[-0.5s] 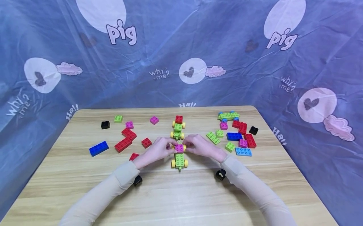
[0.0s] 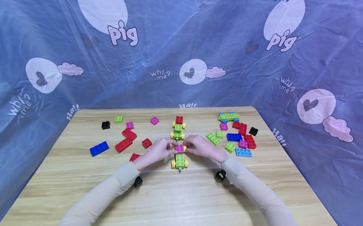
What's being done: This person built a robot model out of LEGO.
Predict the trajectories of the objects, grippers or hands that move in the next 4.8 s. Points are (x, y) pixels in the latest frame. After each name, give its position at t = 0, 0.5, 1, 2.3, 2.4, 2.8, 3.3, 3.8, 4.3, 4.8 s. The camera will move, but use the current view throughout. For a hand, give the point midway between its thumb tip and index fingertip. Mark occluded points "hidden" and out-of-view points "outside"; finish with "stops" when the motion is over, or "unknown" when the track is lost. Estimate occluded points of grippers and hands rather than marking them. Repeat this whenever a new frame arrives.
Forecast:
long lime green brick: (213, 138) (213, 138) (213, 138) (211, 137) (211, 137) (209, 140) (208, 140) (206, 143) stops
right hand: (187, 150) (187, 150) (188, 148) (210, 139) (210, 139) (208, 142) (211, 142) (210, 145) stops

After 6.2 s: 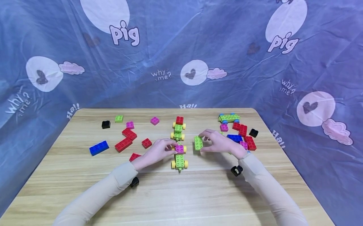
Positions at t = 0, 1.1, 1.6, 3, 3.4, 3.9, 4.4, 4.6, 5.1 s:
long lime green brick: (199, 143) (190, 146) (185, 148) (181, 151) stops
left hand: (181, 150) (177, 152) (176, 156) stops
right hand: (203, 145) (194, 147) (190, 150) (184, 151) stops

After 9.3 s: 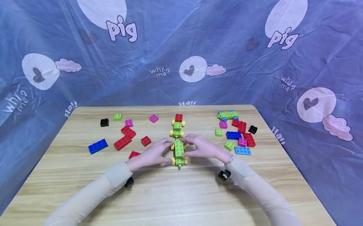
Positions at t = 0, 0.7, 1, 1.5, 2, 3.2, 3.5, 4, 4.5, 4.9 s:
right hand: (184, 149) (184, 149) (184, 149) (187, 146) (203, 129) (238, 119) (237, 121) (238, 123) (237, 123) (234, 120)

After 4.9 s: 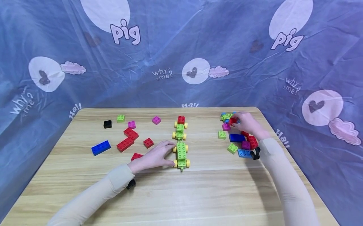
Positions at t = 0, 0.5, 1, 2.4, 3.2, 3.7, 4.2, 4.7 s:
red square brick: (233, 121) (216, 123) (203, 130) (183, 143) (181, 144) stops
right hand: (237, 122) (220, 124) (206, 132) (186, 145) stops

